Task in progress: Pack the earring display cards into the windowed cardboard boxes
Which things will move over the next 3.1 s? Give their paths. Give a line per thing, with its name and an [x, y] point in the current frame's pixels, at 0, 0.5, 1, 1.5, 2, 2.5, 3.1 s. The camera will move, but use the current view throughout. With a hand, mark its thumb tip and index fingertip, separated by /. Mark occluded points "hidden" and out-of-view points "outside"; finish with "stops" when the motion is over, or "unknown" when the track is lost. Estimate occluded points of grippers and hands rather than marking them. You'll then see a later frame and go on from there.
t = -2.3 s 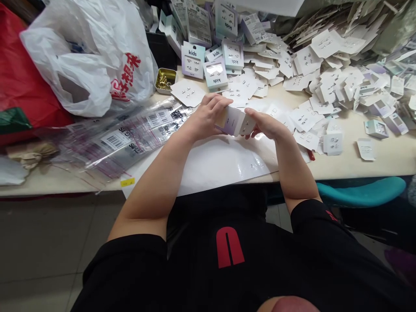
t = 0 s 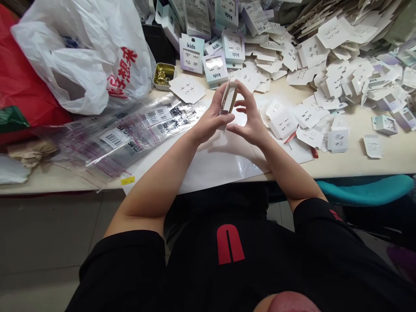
lilac and mint windowed box: [228, 100] [230, 101] [232, 98] [233, 109] [231, 105] [232, 103] [222, 100]
right hand: [221, 119]/[231, 84] [222, 122]/[230, 90] [226, 118]/[231, 93] [225, 124]/[227, 94] [226, 120]/[233, 87] [230, 119]/[229, 88] [232, 115]/[228, 97]

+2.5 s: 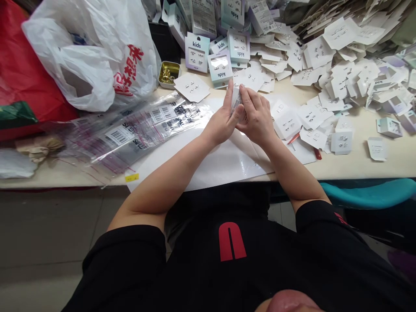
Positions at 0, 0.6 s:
lilac and mint windowed box: [236, 102] [227, 100]
left hand: [242, 103]/[232, 81] [215, 78]/[223, 85]
right hand: [233, 119]/[234, 88] [236, 114]/[232, 97]

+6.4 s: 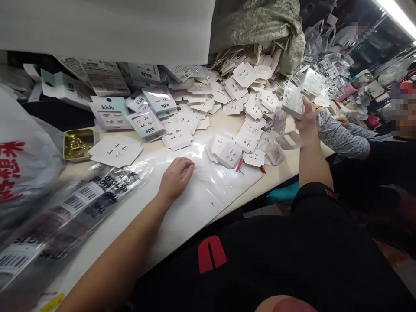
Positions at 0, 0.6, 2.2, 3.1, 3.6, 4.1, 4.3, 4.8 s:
windowed box with printed back: [292, 101] [185, 145] stops
lilac and mint windowed box: hidden hidden [219, 123] [197, 174] [178, 160] [165, 157] stops
right hand: [298, 96]/[288, 99] [280, 90]/[274, 101] [222, 112]/[235, 119] [200, 161]/[199, 156] [226, 144]/[229, 123] [246, 152]/[251, 138] [248, 150]/[250, 141] [280, 123]/[274, 119]

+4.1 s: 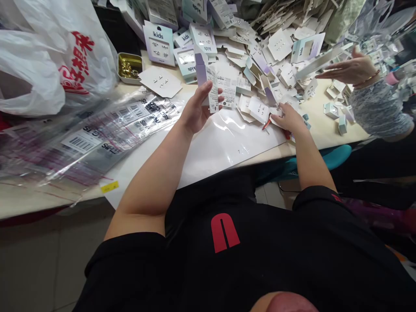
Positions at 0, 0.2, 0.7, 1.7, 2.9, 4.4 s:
lilac and mint windowed box: [209, 84] [211, 83] [212, 86] [199, 80] [206, 85] [206, 83]
white earring display card: hidden hidden [299, 88] [222, 81] [225, 86] hidden
left hand: [211, 77]/[218, 89] [214, 79]/[221, 89] [217, 82]/[222, 88] [197, 72]/[208, 76] [208, 77]/[215, 80] [202, 78]/[219, 78]
right hand: [272, 116]/[279, 104] [274, 115]/[277, 108] [318, 84]/[310, 82] [233, 80]/[224, 70] [234, 80]/[229, 63] unknown

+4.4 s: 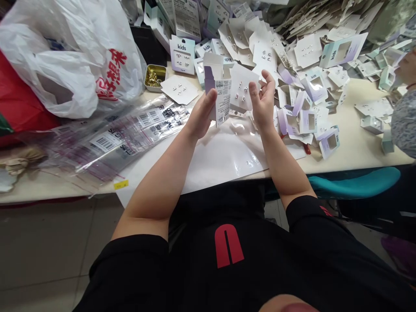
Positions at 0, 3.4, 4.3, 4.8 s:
white earring display card: hidden [232, 99] [236, 107] [236, 109]
left hand: [211, 86]/[233, 85] [218, 98]/[213, 69] [214, 105]/[213, 79] [219, 105]/[212, 78]

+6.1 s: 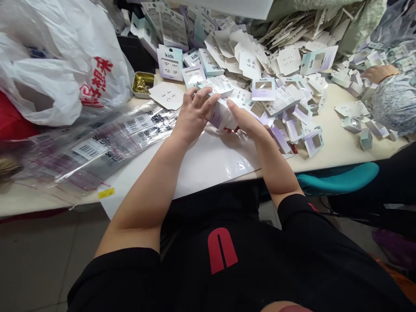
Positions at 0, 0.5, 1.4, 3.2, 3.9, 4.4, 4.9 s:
lilac and mint windowed box: [218, 114] [219, 110] [216, 100] [212, 112] [203, 108] [213, 99] [222, 109]
left hand: [211, 111]/[218, 97] [217, 117]/[212, 94] [221, 122]/[210, 90] [209, 103]/[218, 98] [204, 99]/[207, 93] [209, 105]/[218, 91] [226, 134]/[220, 98]
right hand: [225, 93]/[221, 117] [236, 83]/[220, 114] [230, 92]/[228, 112] [204, 125]/[209, 98] [199, 128]/[199, 86] [208, 118]/[219, 76] [224, 100]/[219, 101]

